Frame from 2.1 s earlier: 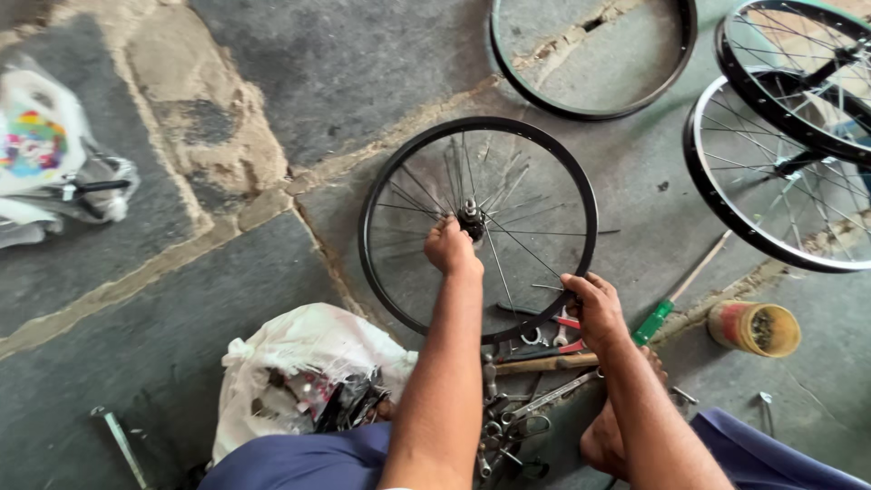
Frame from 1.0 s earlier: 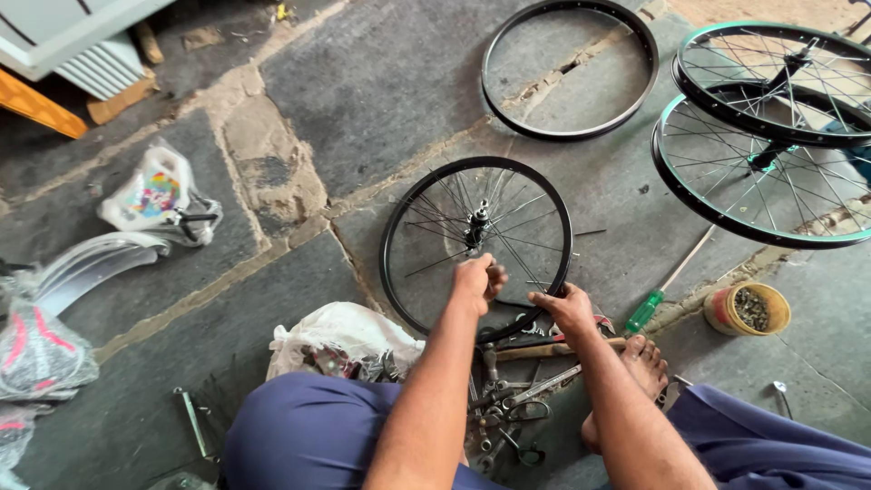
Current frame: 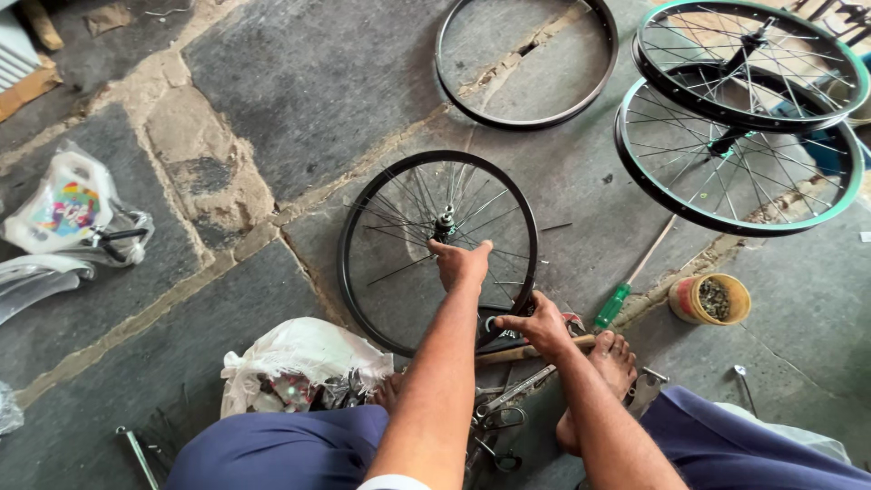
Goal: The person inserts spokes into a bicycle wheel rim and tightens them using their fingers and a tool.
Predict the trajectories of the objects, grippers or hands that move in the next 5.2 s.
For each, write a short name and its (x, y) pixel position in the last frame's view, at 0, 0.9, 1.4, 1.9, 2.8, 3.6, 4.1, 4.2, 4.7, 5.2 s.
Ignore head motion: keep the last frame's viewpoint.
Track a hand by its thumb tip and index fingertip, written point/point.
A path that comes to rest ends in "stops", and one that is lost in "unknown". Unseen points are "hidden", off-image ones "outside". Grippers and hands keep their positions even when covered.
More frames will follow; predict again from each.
black bicycle wheel with loose spokes: (438, 253) (443, 256) (442, 250) (440, 250) (427, 246) (418, 248) stops
left hand: (486, 245)/(431, 243) (458, 293)/(450, 294) (483, 277)/(483, 286) (510, 288)/(512, 299) (510, 269)/(512, 280) (505, 266)/(505, 275) (511, 272)/(511, 279) (511, 272)/(510, 278) stops
right hand: (498, 322)/(515, 308) (514, 309)/(520, 294) (517, 306)/(525, 289) (546, 269)/(547, 261) (550, 277)/(544, 281) (540, 305)/(544, 309) (534, 290)/(533, 284) (532, 290)/(530, 284) (528, 290)/(527, 286) (524, 280)/(524, 295)

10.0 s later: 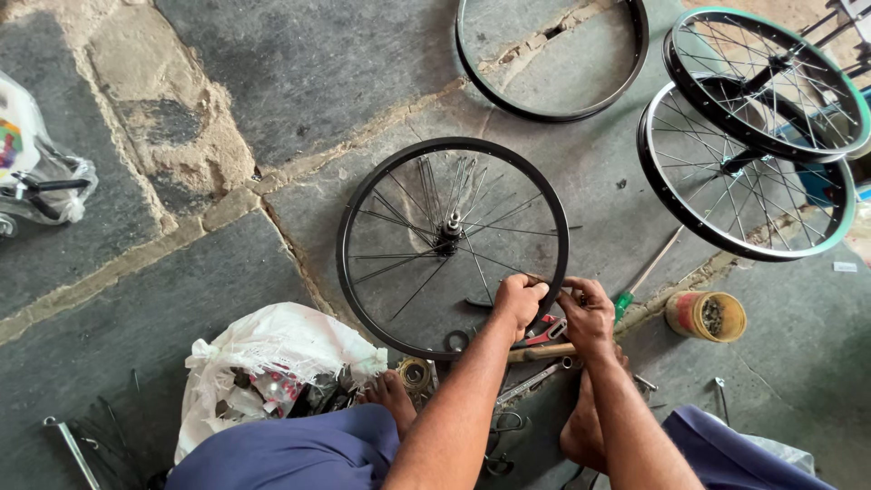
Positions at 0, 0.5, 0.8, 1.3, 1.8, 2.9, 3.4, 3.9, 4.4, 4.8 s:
black bicycle wheel with loose spokes: (453, 248) (450, 246) (451, 249) (449, 244) (456, 232) (462, 226) (465, 223) (461, 232) stops
left hand: (546, 285)/(548, 286) (544, 288)/(548, 285) (546, 290)/(549, 286) (503, 266)/(487, 266) (541, 271)/(539, 275) (550, 274)/(550, 276) (548, 263)/(546, 266) (558, 274)/(559, 281) stops
right hand: (555, 292)/(561, 281) (558, 295)/(561, 284) (558, 293)/(560, 284) (558, 268)/(553, 278) (568, 242)/(561, 254) (574, 230)/(564, 242) (585, 223)/(573, 233) (592, 306)/(596, 300) (580, 304)/(582, 295) (576, 301)/(578, 293)

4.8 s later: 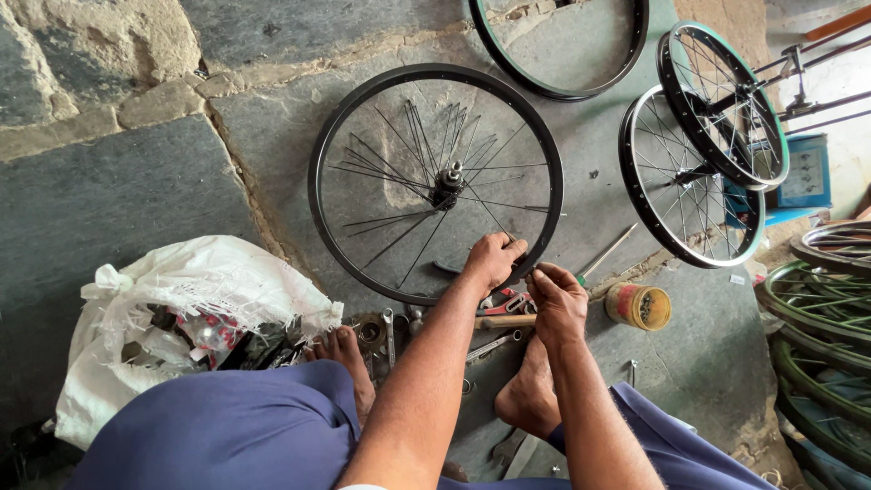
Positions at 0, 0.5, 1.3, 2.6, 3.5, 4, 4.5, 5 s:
black bicycle wheel with loose spokes: (435, 185) (437, 185) (434, 187) (439, 197) stops
left hand: (525, 244)/(518, 251) (526, 242)/(519, 251) (525, 244)/(520, 253) (527, 242)/(529, 254) (532, 242)/(510, 256) (425, 228)/(414, 202) (456, 249)/(446, 246) (467, 210)/(465, 206)
right hand: (539, 272)/(540, 265) (541, 266)/(534, 271) (555, 260)/(533, 284) (540, 272)/(537, 265) (545, 267)/(539, 265) (539, 267)/(533, 265) (540, 261)/(535, 260) (527, 265)/(529, 262)

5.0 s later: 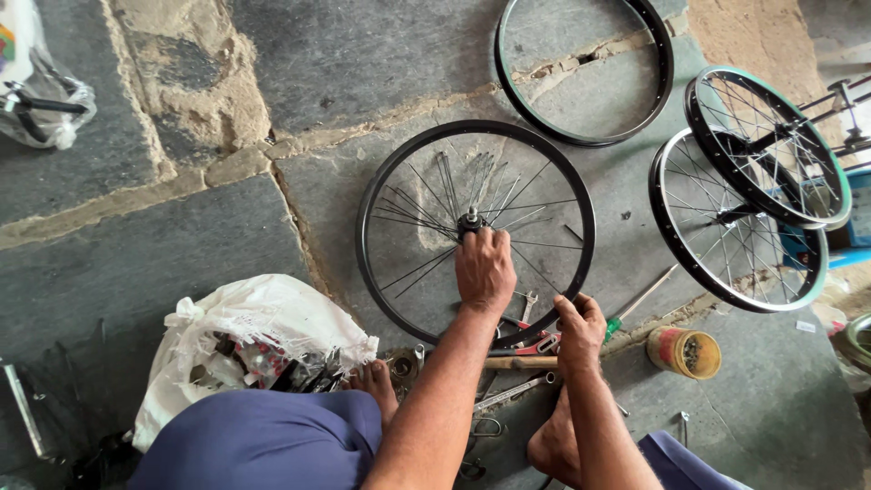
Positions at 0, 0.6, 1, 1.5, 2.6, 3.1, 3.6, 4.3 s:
black bicycle wheel with loose spokes: (476, 235) (474, 240) (475, 239) (477, 239) (488, 250) (488, 240) (475, 236) (477, 232)
left hand: (498, 245)/(496, 241) (460, 234)/(458, 238) (514, 258)/(497, 261) (449, 226)/(449, 217) (518, 283)/(530, 289) (550, 296)/(552, 299) (560, 280)/(554, 288) (563, 283)/(555, 288)
right hand: (560, 298)/(563, 295) (559, 298)/(560, 297) (561, 297)/(563, 296) (564, 297)/(566, 295) (558, 316)/(563, 318) (617, 293)/(610, 286) (611, 304)/(612, 303) (583, 305)/(583, 296)

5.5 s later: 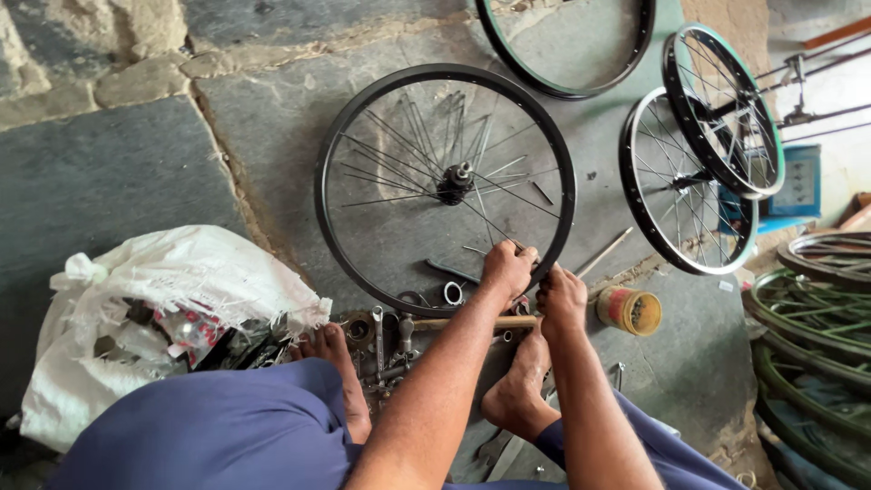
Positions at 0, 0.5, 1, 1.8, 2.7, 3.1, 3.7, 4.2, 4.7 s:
right hand: (554, 261)/(544, 274) (554, 270)/(549, 278) (542, 274)/(549, 268) (566, 286)/(560, 275) (586, 285)/(582, 276) (589, 287)/(588, 275) (550, 279)/(544, 274) (568, 247)/(563, 244) (554, 270)/(554, 265)

